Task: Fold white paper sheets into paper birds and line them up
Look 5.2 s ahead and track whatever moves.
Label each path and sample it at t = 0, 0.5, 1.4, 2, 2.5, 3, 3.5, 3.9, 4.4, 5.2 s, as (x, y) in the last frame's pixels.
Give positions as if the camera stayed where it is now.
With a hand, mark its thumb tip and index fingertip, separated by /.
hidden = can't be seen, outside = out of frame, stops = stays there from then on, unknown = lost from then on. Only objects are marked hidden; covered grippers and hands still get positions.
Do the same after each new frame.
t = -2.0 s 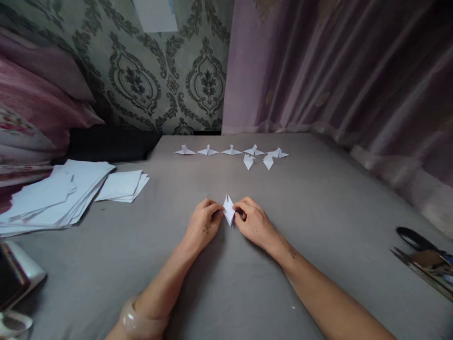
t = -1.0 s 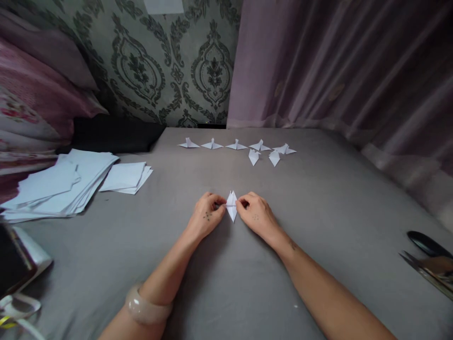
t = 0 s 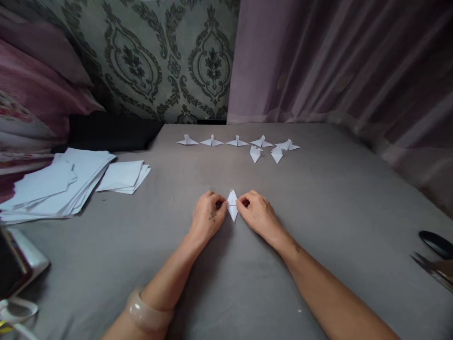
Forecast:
left hand: (225, 202)/(227, 205) (224, 203)/(230, 201) (220, 220)/(228, 214) (212, 208)/(224, 203) (233, 218)/(240, 207) (224, 209)/(230, 200) (222, 209)/(229, 202) (223, 208)/(227, 199) (221, 209)/(227, 206) (224, 204)/(224, 207)
right hand: (239, 201)/(238, 205) (241, 201)/(240, 204) (253, 217)/(237, 204) (255, 206)/(243, 201) (254, 211)/(240, 204) (246, 207)/(239, 205) (238, 206)/(237, 203) (236, 207)/(237, 204) (239, 207)/(236, 209) (238, 203)/(238, 206)

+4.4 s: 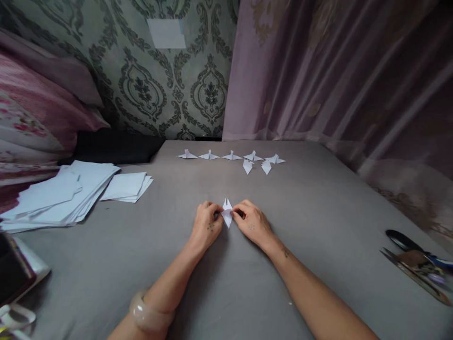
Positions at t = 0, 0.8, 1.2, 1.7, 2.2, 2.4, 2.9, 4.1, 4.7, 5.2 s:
white folded paper bird: (227, 212) (227, 212) (228, 213) (228, 211) (227, 213) (229, 212) (230, 213) (236, 212) (231, 222) (230, 219)
left hand: (218, 215)/(224, 212) (221, 210)/(221, 213) (220, 211)/(225, 211) (222, 225)/(228, 218) (213, 217)/(223, 210) (236, 224)/(234, 214) (231, 223)/(231, 214) (230, 203)/(234, 211) (226, 217)/(229, 213) (221, 225)/(227, 223)
right hand: (234, 212)/(232, 214) (233, 209)/(233, 212) (236, 208)/(234, 208) (244, 223)/(226, 212) (245, 222)/(231, 213) (245, 220)/(232, 211) (241, 219)/(233, 207) (239, 208)/(238, 214) (240, 219)/(232, 219) (238, 226)/(234, 224)

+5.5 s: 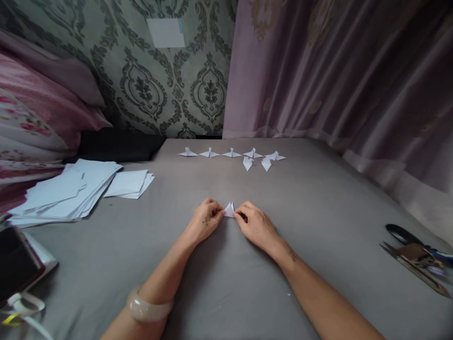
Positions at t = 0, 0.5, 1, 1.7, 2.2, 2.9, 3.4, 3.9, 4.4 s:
left hand: (224, 211)/(225, 215) (223, 212)/(224, 212) (212, 208)/(220, 205) (223, 219)/(226, 215) (227, 210)/(226, 214) (231, 209)/(227, 215) (232, 208)/(225, 214) (232, 210)/(225, 214) (209, 202)/(216, 194)
right hand: (238, 214)/(235, 218) (237, 213)/(237, 216) (245, 214)/(235, 208) (241, 225)/(227, 223) (245, 207)/(232, 202) (244, 206)/(232, 204) (245, 207)/(233, 203) stops

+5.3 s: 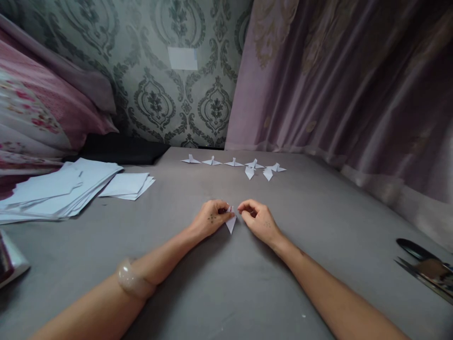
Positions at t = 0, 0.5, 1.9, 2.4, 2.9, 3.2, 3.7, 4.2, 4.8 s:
right hand: (244, 213)/(238, 211) (238, 210)/(234, 213) (234, 210)/(235, 215) (235, 212)/(238, 217) (237, 211)/(240, 214) (237, 212)/(243, 213) (240, 210)/(241, 214) (237, 211)/(235, 214) (240, 215)/(234, 213)

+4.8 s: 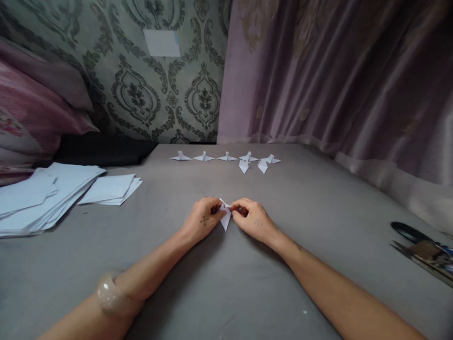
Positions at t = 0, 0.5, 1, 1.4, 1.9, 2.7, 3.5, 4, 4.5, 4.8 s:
white folded paper bird: (226, 214) (222, 210) (223, 202) (224, 202) (225, 217) stops
left hand: (224, 212)/(223, 216) (216, 198)/(215, 192) (216, 209)/(217, 209) (218, 209)/(218, 209) (225, 213)/(225, 212) (224, 212)/(223, 217) (225, 213)/(227, 213) stops
right hand: (235, 212)/(228, 211) (239, 208)/(234, 203) (240, 207)/(235, 208) (228, 207)/(227, 207) (232, 213)/(229, 212) (224, 205)/(224, 214) (227, 211)/(231, 215) (229, 212)/(235, 215) (233, 212)/(241, 214) (235, 205)/(237, 207)

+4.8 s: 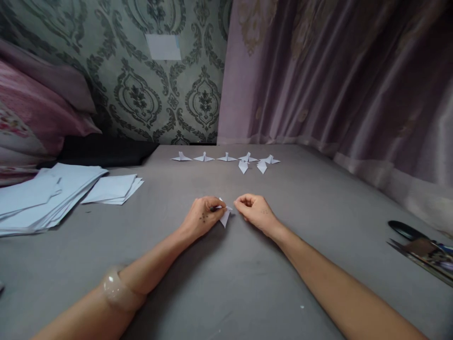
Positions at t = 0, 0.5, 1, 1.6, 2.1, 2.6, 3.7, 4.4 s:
white folded paper bird: (226, 213) (223, 210) (223, 212) (223, 212) (222, 212) (221, 177) hidden (219, 167)
left hand: (226, 209)/(227, 212) (215, 213)/(221, 206) (221, 203)/(218, 209) (222, 204)/(219, 210) (212, 188)/(213, 198) (203, 183)/(206, 193) (208, 184)/(211, 195) (211, 188)/(212, 197)
right hand: (235, 203)/(236, 206) (229, 215)/(225, 208) (227, 212)/(226, 213) (227, 212)/(223, 206) (226, 213)/(223, 211) (223, 177)/(221, 175) unknown

